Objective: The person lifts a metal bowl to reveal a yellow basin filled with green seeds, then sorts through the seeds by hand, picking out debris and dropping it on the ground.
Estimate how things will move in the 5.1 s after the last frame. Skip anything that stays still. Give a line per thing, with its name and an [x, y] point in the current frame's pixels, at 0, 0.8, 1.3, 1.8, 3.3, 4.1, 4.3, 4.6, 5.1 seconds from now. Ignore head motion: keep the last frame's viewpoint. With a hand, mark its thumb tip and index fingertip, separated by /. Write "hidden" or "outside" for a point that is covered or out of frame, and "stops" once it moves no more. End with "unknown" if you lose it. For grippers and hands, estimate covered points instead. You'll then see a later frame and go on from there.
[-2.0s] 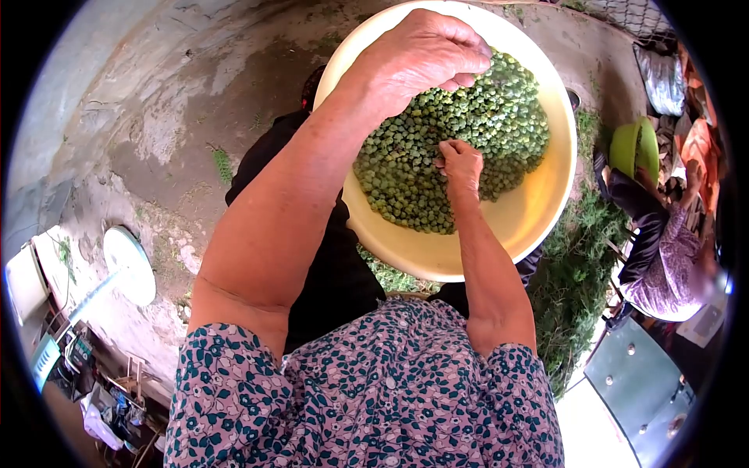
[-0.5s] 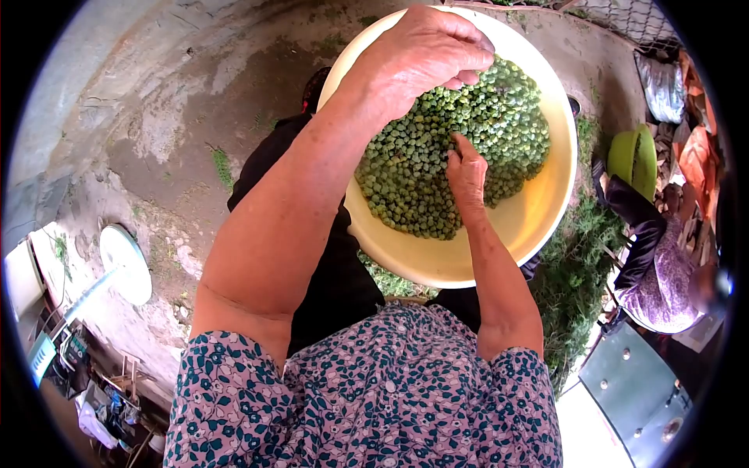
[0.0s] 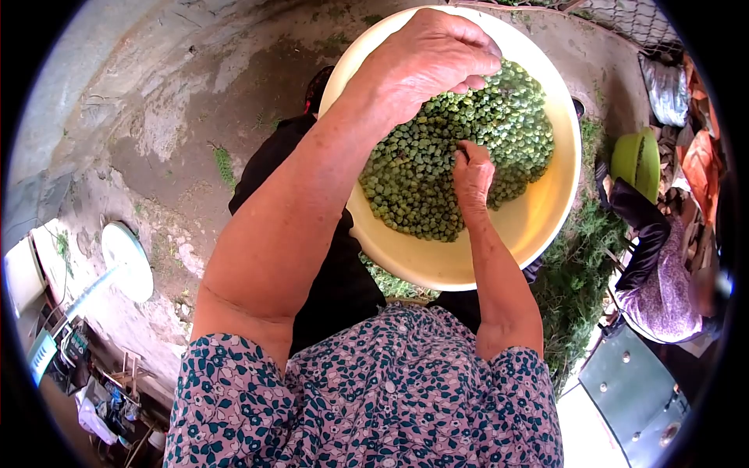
small bit of green pod debris: [460, 149] [457, 151] [490, 166] [527, 196] [503, 171] hidden hidden hidden hidden
left hand: [503, 57]/[503, 66] [506, 61]/[506, 69] [483, 164]/[478, 153] [473, 170]/[484, 161] [490, 160]/[498, 140] [484, 186]/[486, 171] [498, 126]/[494, 114] [483, 42]/[482, 47] [484, 31]/[483, 38]
right hand: [460, 152]/[462, 142] [454, 154]/[456, 147] [476, 172]/[479, 168] [526, 201]/[528, 196] [509, 172]/[507, 167] [565, 258]/[570, 244] [568, 238]/[570, 225] [445, 178]/[445, 163] [423, 215]/[424, 188]

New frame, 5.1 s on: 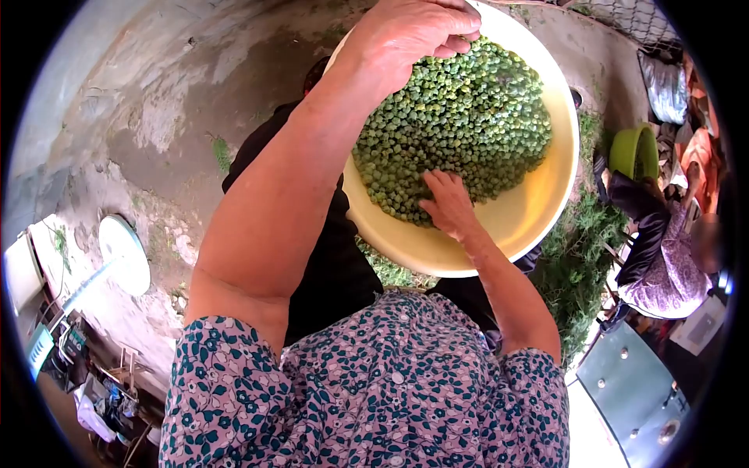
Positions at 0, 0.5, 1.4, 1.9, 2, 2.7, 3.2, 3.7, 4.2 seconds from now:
left hand: [483, 17]/[482, 24] [478, 9]/[479, 19] [477, 8]/[479, 19] [477, 6]/[479, 17] [479, 8]/[480, 19] [474, 7]/[474, 16] [478, 5]/[480, 15] [479, 1]/[481, 12] outside/[484, 10]
right hand: [423, 203]/[424, 177] [363, 170]/[364, 160] [431, 211]/[428, 200] [403, 174]/[403, 155] [415, 185]/[415, 166] [449, 208]/[446, 190] [414, 174]/[411, 147] [406, 122]/[414, 118] [410, 127]/[409, 128]

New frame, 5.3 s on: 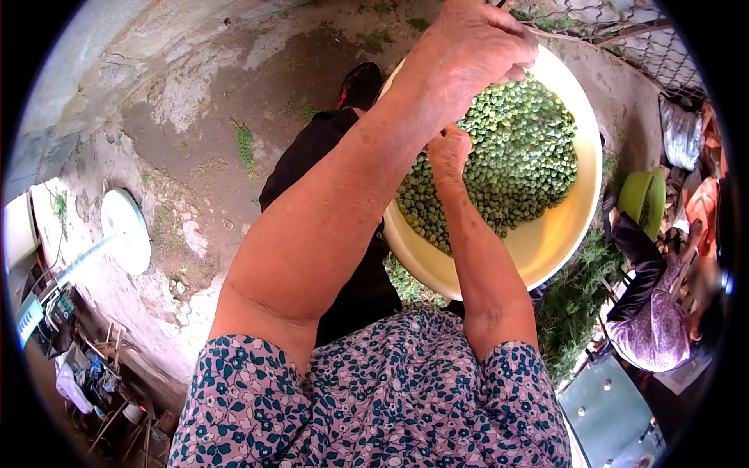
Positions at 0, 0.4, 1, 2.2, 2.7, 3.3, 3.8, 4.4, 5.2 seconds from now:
small bit of green pod debris: [442, 133] [465, 148] [487, 206] [521, 231] hidden hidden hidden hidden hidden
left hand: [541, 47]/[541, 60] [516, 88]/[509, 83] [486, 208]/[485, 200] [467, 217]/[473, 210] [438, 224]/[446, 216] [417, 204]/[423, 199] outside/[650, 408] outside outside
right hand: [430, 127]/[429, 126] [469, 149]/[465, 148] [490, 206]/[487, 204] [526, 231]/[526, 231] [548, 277]/[547, 272] [537, 263]/[537, 257] [530, 255]/[535, 249] [524, 251]/[529, 246] [523, 252]/[528, 248]

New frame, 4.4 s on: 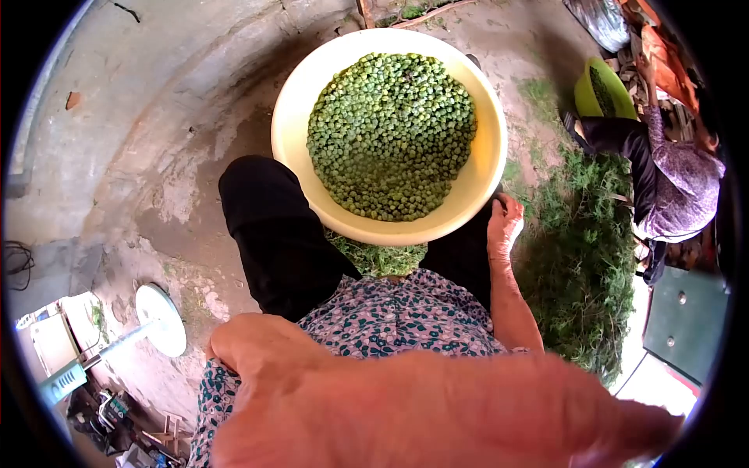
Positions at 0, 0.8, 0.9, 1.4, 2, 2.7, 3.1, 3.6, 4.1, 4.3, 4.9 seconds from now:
right hand: [497, 203]/[500, 196] [496, 205]/[499, 198] [496, 204]/[500, 198] [497, 206]/[500, 199] [497, 206]/[501, 200] [495, 206]/[498, 199] [495, 206]/[497, 200] [496, 194]/[497, 185] [374, 148]/[373, 136] [371, 129]/[369, 119] [375, 143]/[377, 135]

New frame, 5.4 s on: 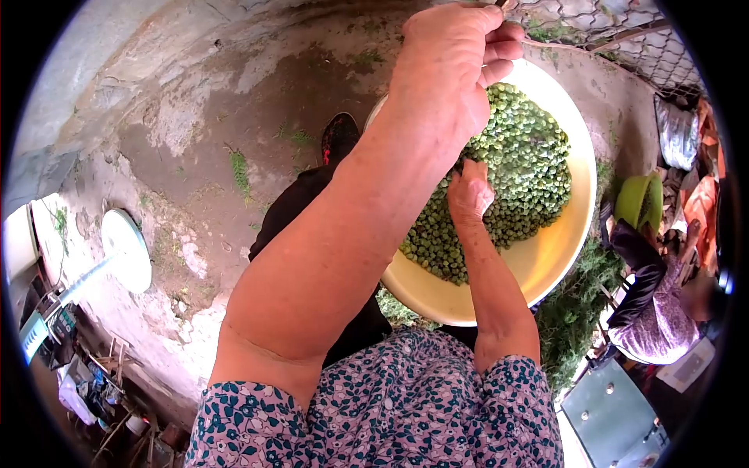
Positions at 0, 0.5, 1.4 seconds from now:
left hand: [496, 8]/[506, 17] [495, 6]/[507, 15] [470, 3]/[473, 8]
right hand: [457, 175]/[463, 166] [465, 176]/[469, 175] [587, 289]/[593, 282]

